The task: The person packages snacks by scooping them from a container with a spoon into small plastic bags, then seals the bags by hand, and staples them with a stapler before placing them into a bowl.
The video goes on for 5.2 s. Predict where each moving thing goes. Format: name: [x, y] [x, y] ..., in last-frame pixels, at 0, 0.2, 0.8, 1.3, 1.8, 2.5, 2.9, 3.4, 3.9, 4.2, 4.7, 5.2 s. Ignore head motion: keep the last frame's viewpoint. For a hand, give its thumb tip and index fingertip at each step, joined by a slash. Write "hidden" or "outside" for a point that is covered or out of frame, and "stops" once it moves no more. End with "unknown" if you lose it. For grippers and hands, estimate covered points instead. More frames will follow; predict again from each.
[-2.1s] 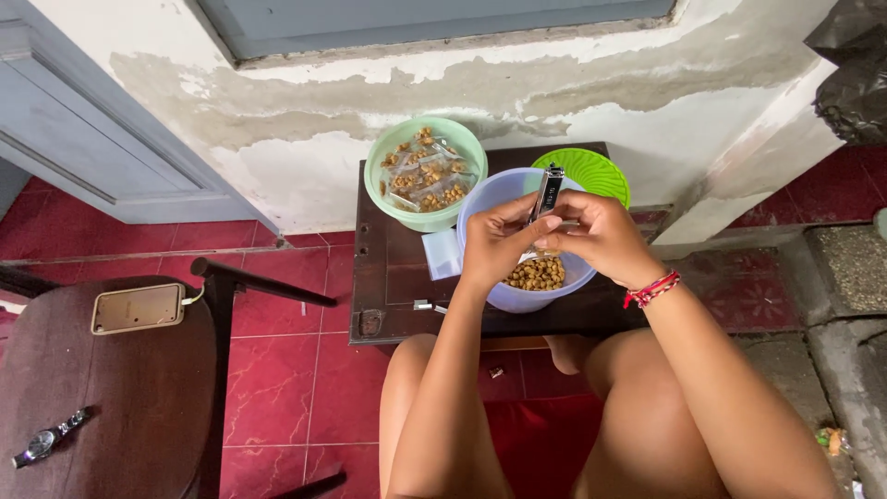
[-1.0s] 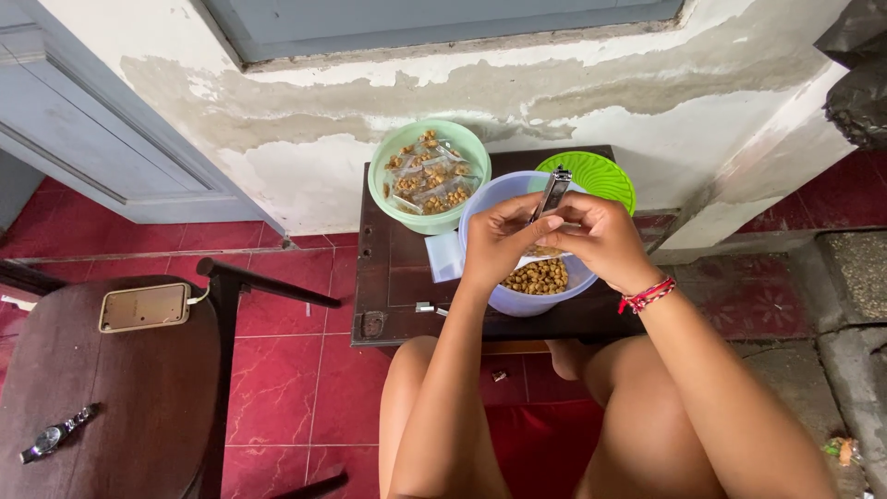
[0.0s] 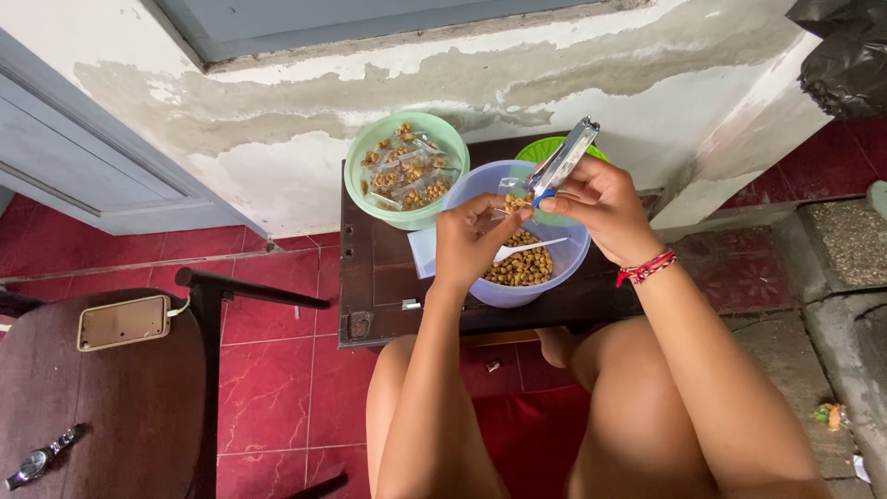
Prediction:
metal stapler with blue ends: [564, 161] [564, 164] [519, 200] [514, 197] [513, 200] [544, 169] [602, 136] [597, 270] [583, 286] stops
small plastic bag filled with snacks: [517, 201] [519, 202] [507, 250] [505, 251] [503, 250] [507, 219] [498, 219] [481, 209] [476, 208] [471, 203] [509, 226] [501, 226]
left hand: [532, 215]/[511, 204] [536, 216]/[512, 204] [526, 214]/[523, 194] [529, 213]/[520, 189] [527, 215]/[514, 191] [515, 196]/[513, 195] [487, 195]/[475, 198] [453, 187]/[465, 198] [452, 190]/[459, 205] [443, 187]/[453, 201] [480, 198]/[498, 217] [474, 192]/[487, 226]
right hand: [540, 204]/[548, 173] [542, 205]/[548, 172] [510, 245]/[516, 224] [506, 242]/[516, 227] [504, 241]/[512, 228] [526, 210]/[538, 198] [574, 169]/[588, 156] [590, 290]/[603, 277] [591, 221]/[613, 225] [588, 155]/[598, 167] [517, 179]/[519, 218] [502, 182]/[517, 224]

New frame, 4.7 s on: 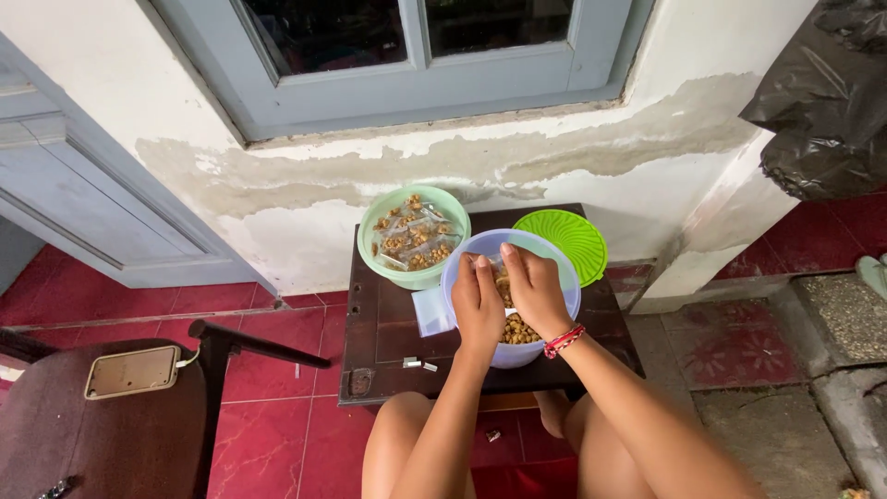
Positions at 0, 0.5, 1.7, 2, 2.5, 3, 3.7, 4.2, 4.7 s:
small plastic bag filled with snacks: [502, 284] [495, 284] hidden hidden hidden [507, 257] [431, 222] [443, 224] hidden
left hand: [476, 259]/[492, 276] [471, 253]/[482, 284] [474, 264]/[480, 297] [475, 265]/[479, 296] [475, 262]/[479, 292] [502, 273]/[496, 265] [430, 222]/[422, 223] [431, 214]/[421, 216] [414, 284]/[407, 289]
right hand: [508, 244]/[511, 278] [495, 246]/[510, 283] [494, 257]/[505, 293] [493, 258]/[501, 294] [494, 253]/[504, 290] [525, 233]/[519, 261] [515, 236]/[516, 222] [511, 240]/[507, 234] [525, 232]/[526, 234]

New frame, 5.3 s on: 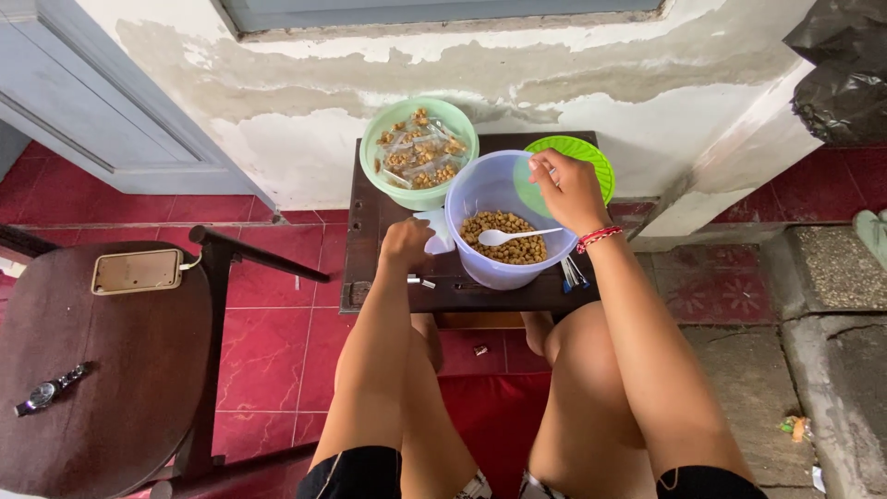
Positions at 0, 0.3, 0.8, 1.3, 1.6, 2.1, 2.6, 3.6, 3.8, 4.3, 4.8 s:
small clear plastic bag: [435, 231] [436, 232] [437, 231] [418, 209] [413, 186] [476, 160] [505, 154] [514, 174] [515, 168] [513, 147] [509, 149]
left hand: [433, 256]/[429, 239] [428, 249]/[428, 242] [430, 246]/[433, 240] [421, 212]/[414, 210] [422, 199]/[413, 191] [484, 168]/[468, 180] [512, 156]/[494, 168] [512, 188]/[510, 136] [506, 179]/[508, 143] [477, 163]/[475, 144] [487, 167]/[483, 166]
right hand: [533, 164]/[531, 168] [542, 163]/[548, 158] [561, 168]/[561, 165] [559, 165]/[554, 166] [550, 153]/[562, 139] [490, 166]/[484, 167] [528, 141]/[510, 151] [515, 181]/[506, 164] [516, 177]/[512, 167] [539, 161]/[533, 143] [541, 160]/[533, 144]

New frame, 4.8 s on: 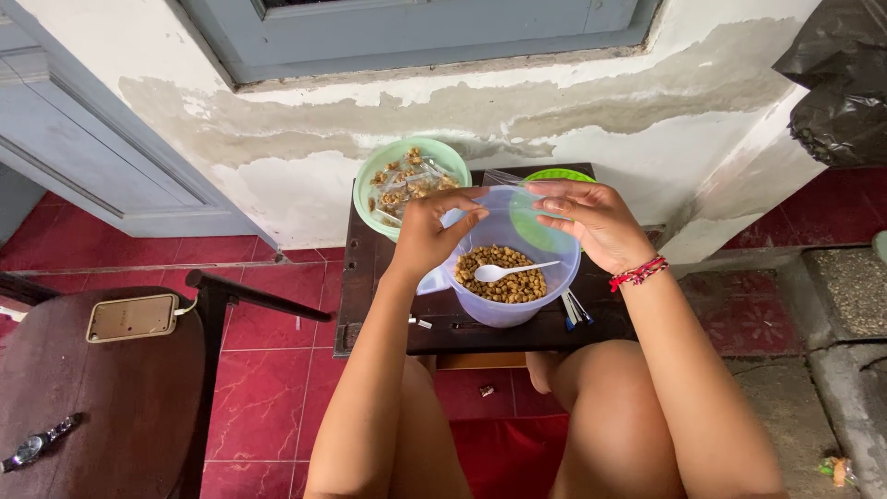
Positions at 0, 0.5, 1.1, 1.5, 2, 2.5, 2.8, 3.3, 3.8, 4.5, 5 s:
small clear plastic bag: [509, 194] [499, 217] [481, 216] [490, 233] [491, 234] [492, 230] [494, 216] [495, 203] [505, 207] [496, 209] [492, 209]
white plastic spoon: [507, 270] [507, 270] [498, 273] [501, 272] [513, 289] [507, 286] [513, 270] [538, 245] [567, 192] [536, 178] [541, 180]
left hand: [486, 214]/[482, 214] [486, 230]/[489, 198] [471, 236]/[459, 217] [487, 254]/[470, 232] [493, 252]/[472, 232] [494, 254]/[473, 231] [487, 233]/[471, 214] [489, 224]/[470, 207] [498, 232]/[480, 213] [507, 230]/[483, 212] [500, 230]/[477, 213]
right hand: [544, 204]/[534, 188] [511, 231]/[510, 207] [506, 270]/[505, 256] [521, 257]/[527, 256] [529, 284]/[522, 286] [529, 272]/[525, 280] [548, 260]/[547, 267] [570, 239]/[582, 247] [597, 203]/[605, 206] [567, 193]/[573, 198] [570, 195]/[579, 199]

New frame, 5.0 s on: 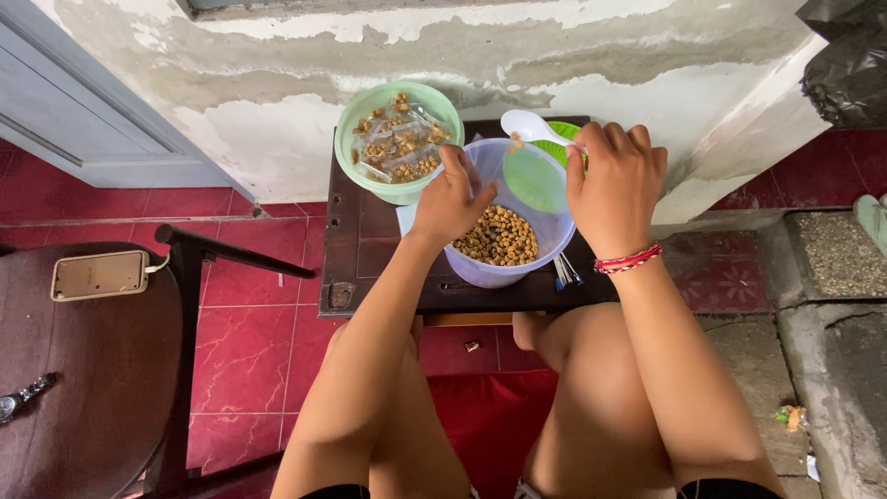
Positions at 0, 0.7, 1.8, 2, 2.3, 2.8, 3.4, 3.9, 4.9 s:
small clear plastic bag: [485, 164] [503, 178] [513, 169] [510, 163] [514, 160] [530, 162] [503, 176] [509, 152] [500, 185]
white plastic spoon: [542, 132] [542, 129] [589, 106] [564, 119] [552, 118] [572, 118] [549, 135] [589, 107] [538, 135]
left hand: [493, 187]/[469, 168] [525, 205]/[495, 182] [491, 166]/[494, 165] [490, 163]/[493, 164] [500, 163]/[506, 158] [520, 182]/[529, 161] [501, 184]/[491, 160] [498, 173]/[486, 175] [495, 204]/[481, 180]
right hand: [572, 150]/[581, 154] [522, 176]/[524, 162] [547, 142]/[541, 130] [537, 149]/[532, 152] [536, 154]/[516, 157] [534, 159]/[535, 171] [513, 184]/[513, 175] [539, 161]/[536, 144] [510, 195]/[515, 176]

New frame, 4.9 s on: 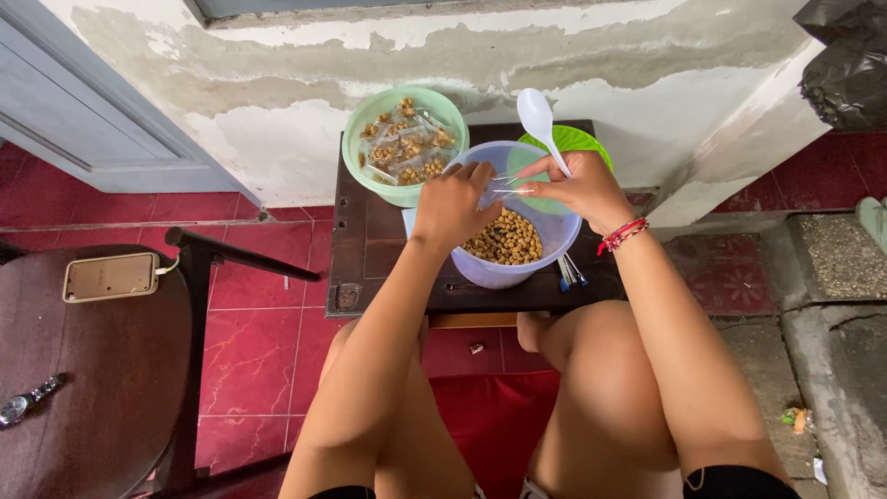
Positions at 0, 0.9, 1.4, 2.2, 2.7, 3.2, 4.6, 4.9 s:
small clear plastic bag: [507, 184] [490, 178] [493, 173] [486, 150] [491, 148] [501, 157] stops
white plastic spoon: [545, 134] [505, 223] [496, 254] [518, 224] [542, 198] [566, 149] [563, 137] [556, 141]
left hand: [502, 203]/[488, 180] [501, 203]/[487, 192] [497, 194]/[483, 185] [488, 172]/[475, 162] [490, 172]/[482, 161] [503, 190]/[490, 172] stops
right hand: [518, 193]/[522, 175] [513, 205]/[520, 216] [504, 242]/[501, 249] [546, 219]/[539, 224] [574, 195]/[565, 202] [598, 161]/[588, 159] [593, 152]/[585, 148] [586, 155]/[579, 152]

